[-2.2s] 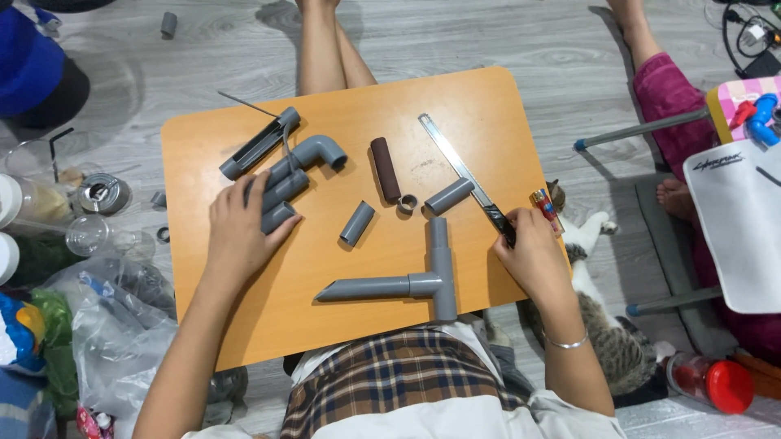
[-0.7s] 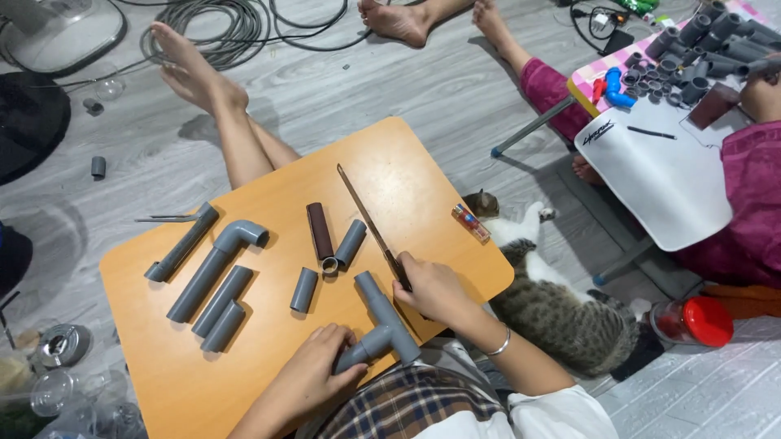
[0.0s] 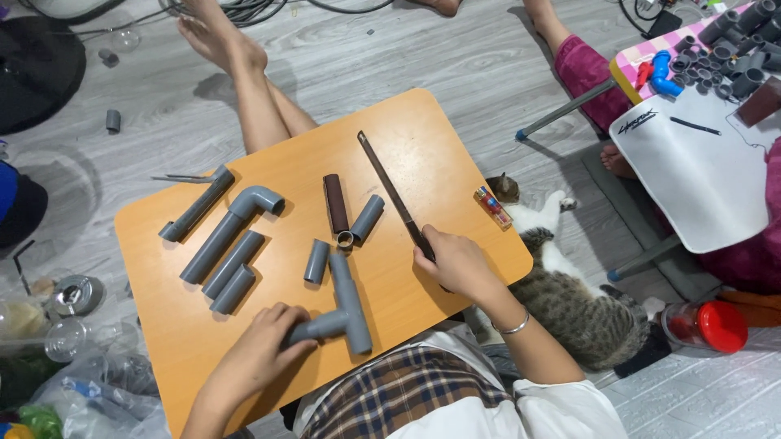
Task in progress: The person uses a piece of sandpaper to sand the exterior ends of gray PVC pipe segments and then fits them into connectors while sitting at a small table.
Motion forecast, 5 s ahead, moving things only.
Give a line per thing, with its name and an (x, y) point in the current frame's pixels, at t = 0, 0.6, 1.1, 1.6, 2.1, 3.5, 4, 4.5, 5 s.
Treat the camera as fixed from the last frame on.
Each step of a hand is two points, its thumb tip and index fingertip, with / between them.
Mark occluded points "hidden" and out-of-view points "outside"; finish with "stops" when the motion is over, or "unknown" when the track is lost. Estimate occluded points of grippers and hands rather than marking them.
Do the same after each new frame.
gray PVC T-shaped pipe assembly: (325, 324) (287, 287) (242, 293) (242, 293) (249, 284) (251, 270) (230, 271) stops
short gray pipe with angled cut: (317, 262) (264, 260) (258, 257) (258, 257) (258, 257) (208, 266) stops
dark brown sandpaper roll: (336, 204) (336, 204) (336, 204) (336, 204) (336, 204) (336, 204) (327, 215) (319, 227) (320, 208)
gray pipe with elbow connector: (227, 232) (227, 232) (227, 232) (227, 232) (227, 232) (172, 251) (159, 242) stops
medium gray PVC pipe segment: (233, 265) (233, 265) (233, 265) (233, 265) (233, 265) (174, 276) (160, 268) stops
short gray PVC pipe segment: (233, 289) (233, 289) (233, 289) (233, 289) (233, 289) (188, 296) (171, 292) stops
gray pipe with cut-out side: (198, 205) (198, 205) (198, 205) (198, 205) (198, 205) (159, 221) stops
left hand: (316, 344)/(311, 328) (288, 302)/(289, 280) (340, 252)/(345, 230) (291, 255)/(271, 224) (351, 289)/(332, 247) (264, 201)/(227, 179) (347, 224)/(342, 200) (333, 226)/(318, 190) (327, 198)/(308, 186)

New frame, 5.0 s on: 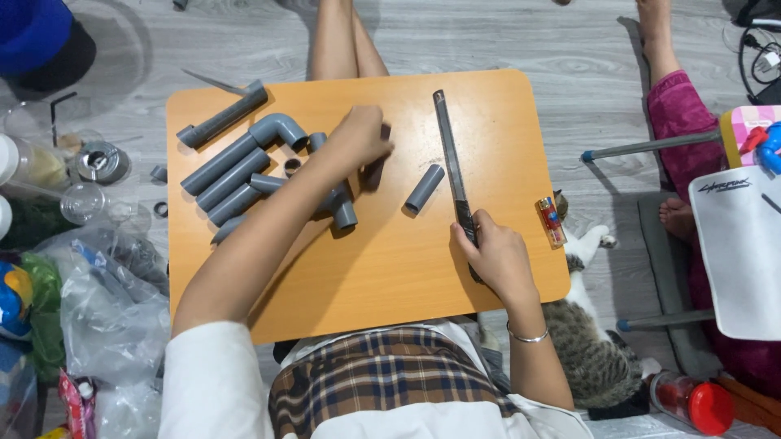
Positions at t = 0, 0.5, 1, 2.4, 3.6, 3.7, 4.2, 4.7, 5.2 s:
hacksaw blade with black taped handle: (454, 177) (455, 177) (464, 177) (446, 199) (439, 250) (426, 249) (448, 128) (369, 191) (382, 179)
short gray PVC pipe segment: (423, 189) (423, 189) (423, 189) (423, 189) (433, 262) (464, 350) (478, 339) (478, 342) (482, 327)
dark brown sandpaper roll: (377, 159) (263, 116) (272, 135) (258, 138) stops
left hand: (391, 152)/(376, 132) (276, 117)/(261, 89) (291, 134)/(267, 91) (364, 204)/(366, 201) (417, 255)/(412, 263) (439, 313)/(443, 313) (457, 349)/(479, 340) (458, 350)/(483, 344) (460, 326)/(482, 320)
right hand: (458, 228)/(473, 235) (456, 226)/(478, 236) (454, 230)/(482, 241) (459, 246)/(460, 264) (499, 282)/(499, 278) (480, 276)/(483, 275) (487, 169)/(493, 169) (406, 234)/(413, 231) (558, 66)/(562, 69)

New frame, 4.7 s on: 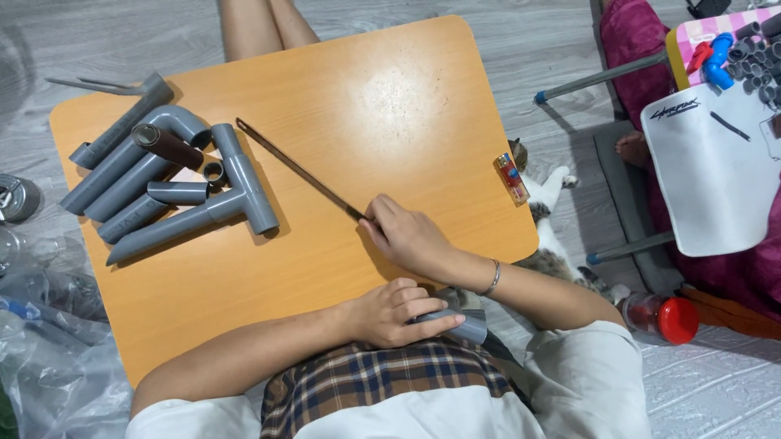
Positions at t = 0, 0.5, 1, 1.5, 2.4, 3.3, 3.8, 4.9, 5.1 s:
hacksaw blade with black taped handle: (315, 183) (319, 167) (324, 152) (330, 147) (343, 138) (349, 184) (352, 207) (413, 68) (426, 39)
short gray PVC pipe segment: (454, 324) (456, 308) (468, 308) (472, 292) (403, 261) (405, 279) (414, 276) stops
left hand: (437, 332)/(461, 321) (435, 306)/(456, 298) (431, 311)/(457, 303) (436, 301)/(459, 289) (390, 273)/(399, 256) (390, 296)/(400, 271) (401, 291)/(410, 273) stops
right hand: (365, 221)/(371, 216) (495, 5)/(500, 8) (381, 197)/(389, 197) (538, 27)/(505, 52) (405, 177)/(412, 178) outside (422, 226)/(421, 221) outside (467, 58)/(469, 57)

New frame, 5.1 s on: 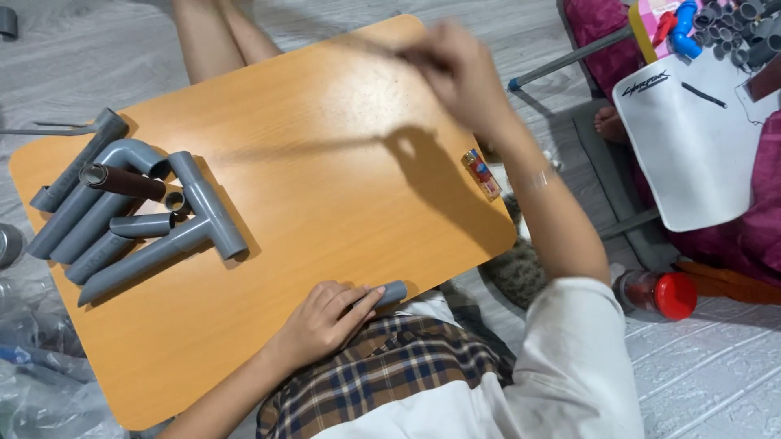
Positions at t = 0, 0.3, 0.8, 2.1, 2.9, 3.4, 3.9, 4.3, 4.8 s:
hacksaw blade with black taped handle: (372, 46) (329, 237) (321, 194) (382, 146) (321, 161) (319, 178) stops
short gray PVC pipe segment: (378, 296) (379, 294) (380, 291) (316, 187) (320, 192) stops
left hand: (372, 310)/(377, 289) (370, 306)/(379, 286) (375, 305)/(381, 286) (311, 199)/(307, 174) (324, 204)/(314, 180) (319, 202)/(307, 178) stops
right hand: (411, 63)/(413, 62) (398, 228)/(387, 220) (379, 187)/(371, 178) (400, 218)/(398, 207) (373, 235)/(370, 196) (548, 133)/(536, 138) (517, 119)/(514, 104) (464, 153)/(450, 137) (474, 132)/(495, 152)

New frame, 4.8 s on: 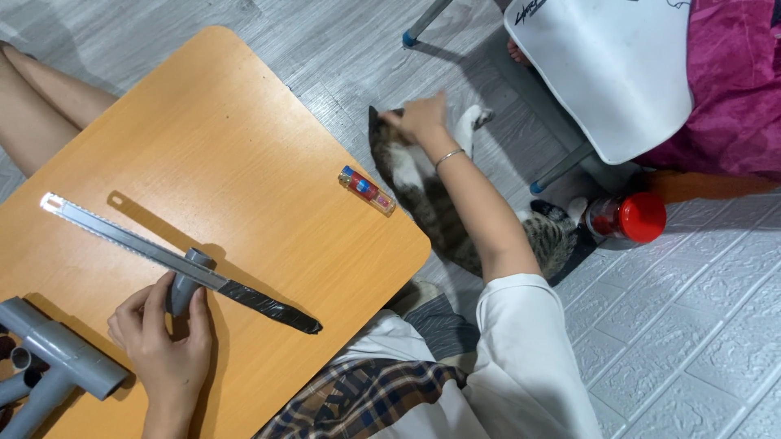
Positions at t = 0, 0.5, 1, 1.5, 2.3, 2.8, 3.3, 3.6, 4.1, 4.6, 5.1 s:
hacksaw blade with black taped handle: (183, 265) (183, 265) (183, 265) (183, 265) (183, 265) (183, 265) (183, 265) (183, 265) (183, 265) (183, 265) (205, 291)
short gray PVC pipe segment: (188, 282) (188, 283) (191, 284) (191, 279) (195, 279) (193, 280) (189, 278) (191, 277) (191, 275) (186, 296) (194, 303)
left hand: (199, 292)/(170, 274) (200, 292)/(171, 274) (202, 292)/(174, 274) (199, 289)/(172, 271) (205, 289)/(177, 270) (202, 288)/(174, 271) (199, 285)/(173, 270) (199, 284)/(174, 269) (201, 286)/(173, 267) (208, 312)/(164, 287) (204, 321)/(184, 305)
right hand: (379, 115)/(412, 126) (370, 166)/(368, 131) (361, 152)/(360, 122) (378, 145)/(399, 106) (386, 151)/(399, 126) (361, 157)/(340, 142) (367, 184)/(358, 170) (368, 167)/(355, 148) (389, 195)/(379, 164) (392, 180)/(379, 165) (278, 344)/(283, 319)

